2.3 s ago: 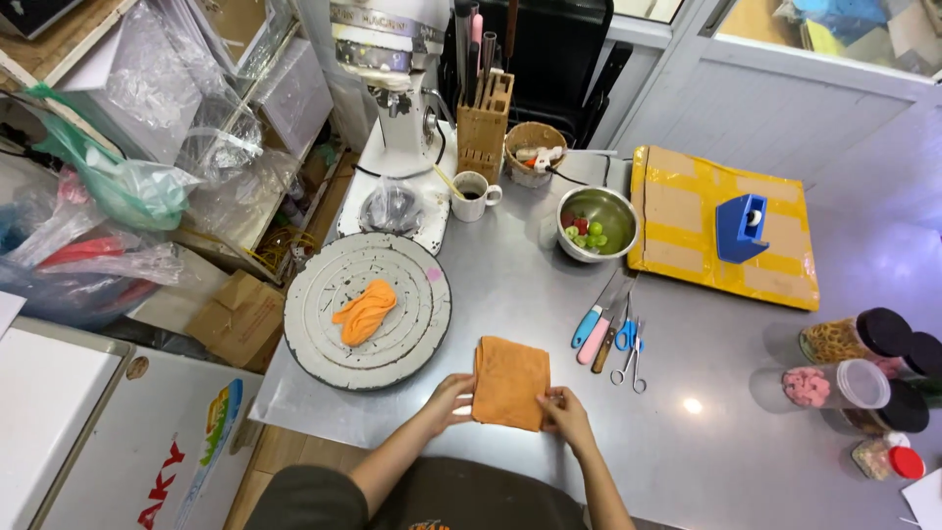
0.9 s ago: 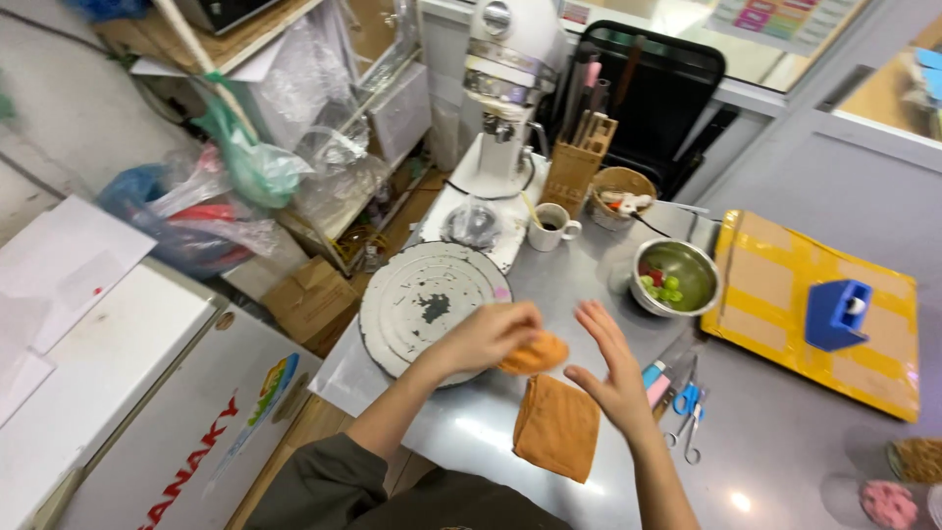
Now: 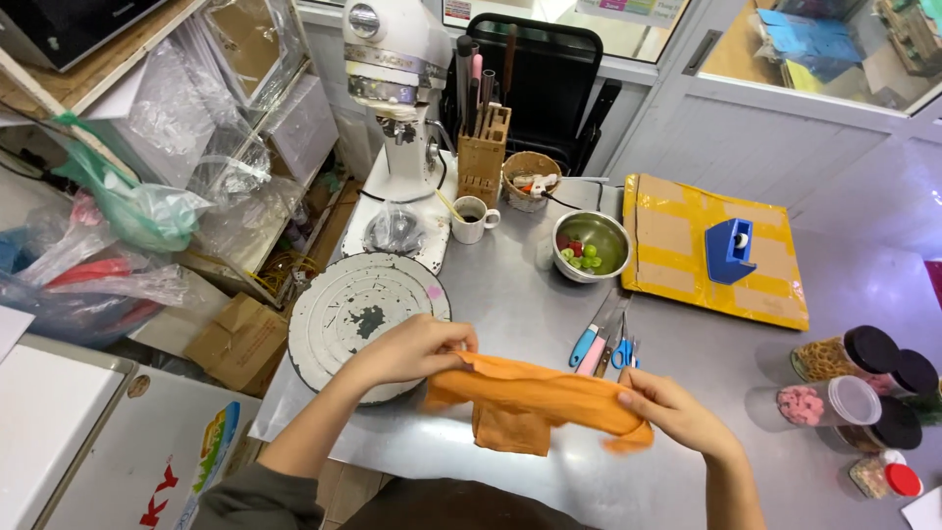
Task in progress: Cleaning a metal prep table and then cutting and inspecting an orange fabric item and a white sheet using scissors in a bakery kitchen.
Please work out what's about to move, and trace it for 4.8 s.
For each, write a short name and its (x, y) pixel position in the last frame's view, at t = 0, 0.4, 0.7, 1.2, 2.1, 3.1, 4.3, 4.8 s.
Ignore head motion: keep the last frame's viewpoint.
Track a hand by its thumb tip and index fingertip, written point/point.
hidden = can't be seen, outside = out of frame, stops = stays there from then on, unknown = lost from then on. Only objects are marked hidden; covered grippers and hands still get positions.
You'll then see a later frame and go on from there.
bright orange cloth: (537, 395) (511, 386) (523, 367) (507, 344) (592, 271) (604, 365) (504, 418) (408, 469)
left hand: (463, 364)/(468, 351) (482, 336)/(496, 339) (459, 335)/(479, 331) (463, 306)/(470, 293) (501, 223)/(508, 209) (532, 335)/(563, 343) (498, 411)/(492, 410) (383, 468)/(369, 442)
right hand: (621, 393)/(636, 408) (647, 380)/(574, 364) (690, 422)/(602, 355) (595, 350)/(583, 347) (701, 296)/(716, 297) (660, 341)/(651, 310) (514, 414)/(514, 408) (435, 455)/(419, 429)

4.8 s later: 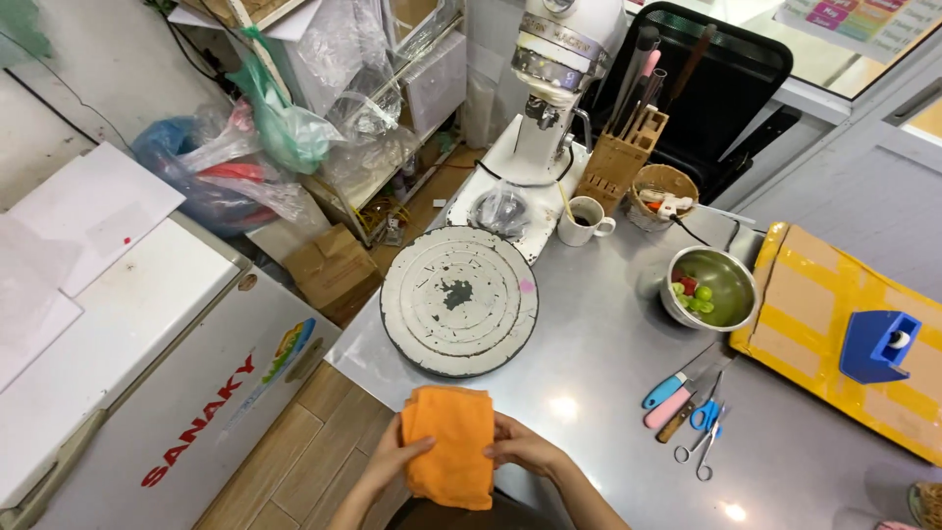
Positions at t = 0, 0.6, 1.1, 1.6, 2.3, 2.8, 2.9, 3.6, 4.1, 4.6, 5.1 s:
bright orange cloth: (449, 445) (419, 421) (373, 420) (421, 345) (421, 324) (421, 324) (421, 324) (421, 324) (421, 324) hidden hidden
round chipped cake turntable: (458, 299) (458, 299) (461, 300) (550, 375) (548, 356) (538, 353) stops
steel bowl of fruit: (709, 289) (709, 289) (709, 289) (709, 289) (709, 289) (713, 261) stops
bunch of spatulas and small scissors: (687, 405) (687, 405) (687, 405) (687, 405) (687, 405) (686, 407) (685, 408) (683, 412) (681, 459) (785, 485) (785, 485)
left hand: (432, 439)/(424, 409) (389, 423)/(421, 407) (357, 410)/(361, 396) (411, 330)/(422, 318) (507, 345)/(477, 305) (488, 353)/(464, 316) (488, 355)/(465, 318) (498, 359)/(476, 322) (495, 357)/(475, 321) (492, 350)/(479, 311) outside/(845, 513)
right hand: (485, 447)/(474, 415) (455, 428)/(438, 375) (500, 341)/(486, 335) (617, 406)/(599, 394) (675, 354)/(664, 357) (699, 288)/(697, 284) (710, 281)/(694, 284) (650, 417)/(686, 411) (630, 471)/(670, 467) outside outside

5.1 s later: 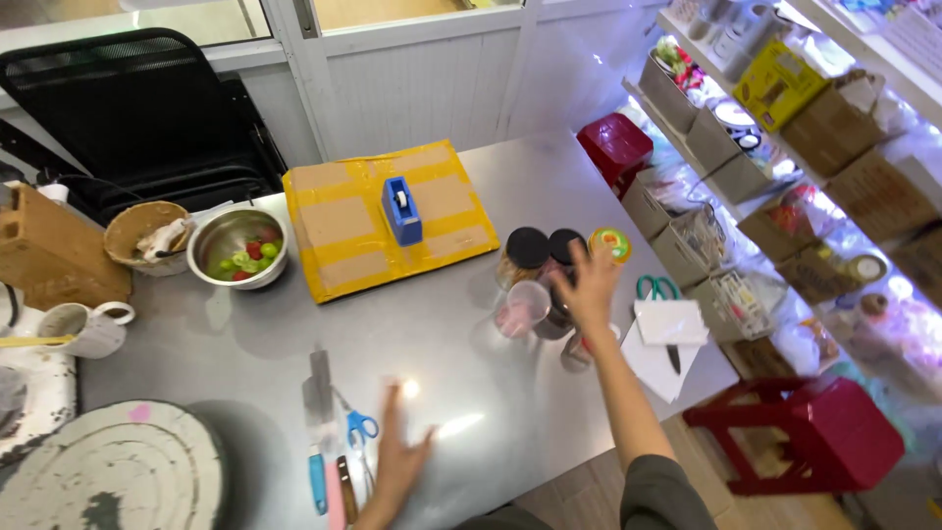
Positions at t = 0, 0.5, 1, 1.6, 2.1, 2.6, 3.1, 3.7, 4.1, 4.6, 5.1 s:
black-lidded jar of golden snacks: (523, 255) (532, 240) (598, 213) (602, 205) stops
yellow-lidded jar: (609, 247) (613, 249) (644, 275) (649, 267) stops
black-lidded jar with dark contents: (580, 304) (580, 304) (580, 304) (567, 246) stops
small red-lidded jar: (578, 350) (578, 350) (578, 350) (596, 333) (595, 328) (599, 363) (541, 298) (554, 288) stops
white packet in clear plastic: (670, 321) (670, 321) (670, 321) (670, 321) (670, 321) (670, 321) (670, 321) (670, 321) (670, 310) (581, 408) (585, 419)
left hand: (434, 429)/(395, 384) (545, 247)/(527, 226) (604, 226)/(602, 195) (571, 287)/(569, 244) (570, 326)/(575, 278) (627, 301)/(647, 258) (526, 316)/(510, 282) (555, 325)/(529, 294) (515, 407)/(488, 380) (579, 406)/(566, 398) (583, 423)/(575, 406)
right hand: (552, 274)/(576, 241) (611, 251)/(621, 230) (646, 270)/(671, 253) (592, 335)/(609, 305) (592, 330)/(609, 297) (593, 361)/(614, 335) (533, 304)/(558, 275) (629, 389)/(635, 373) (640, 343)/(653, 326) (641, 453)/(625, 442) (673, 332)/(688, 318)

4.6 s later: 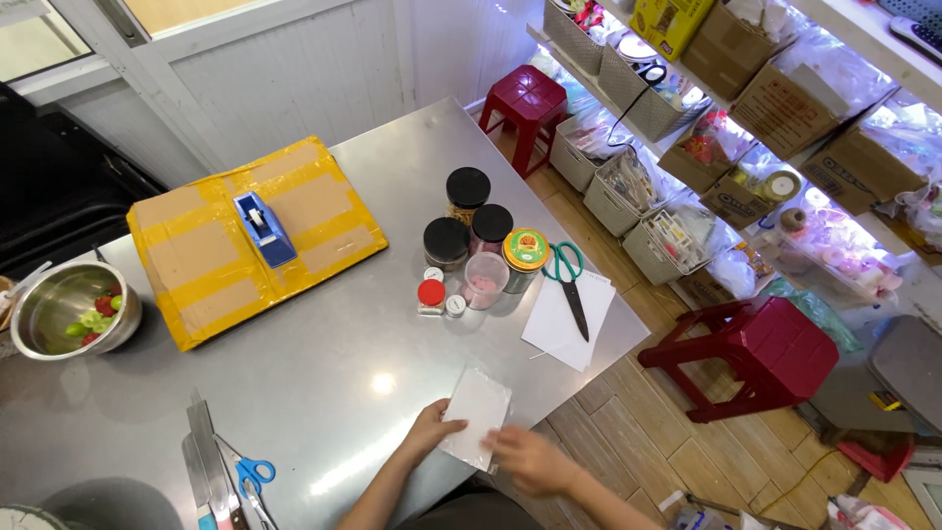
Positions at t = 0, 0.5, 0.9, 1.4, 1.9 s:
white packet in clear plastic: (475, 417) (478, 431) (493, 409) (574, 315) (573, 315)
green-handled scissors: (568, 283) (567, 276) (614, 297) (643, 377) (625, 284)
left hand: (466, 419)/(459, 409) (463, 442)/(458, 422) (477, 417)/(473, 393) (556, 332)/(537, 311) (515, 362)/(505, 359)
right hand: (518, 468)/(499, 461) (568, 314)/(582, 295) (608, 334)/(612, 333) (633, 408)/(641, 419) (610, 320)/(614, 322)

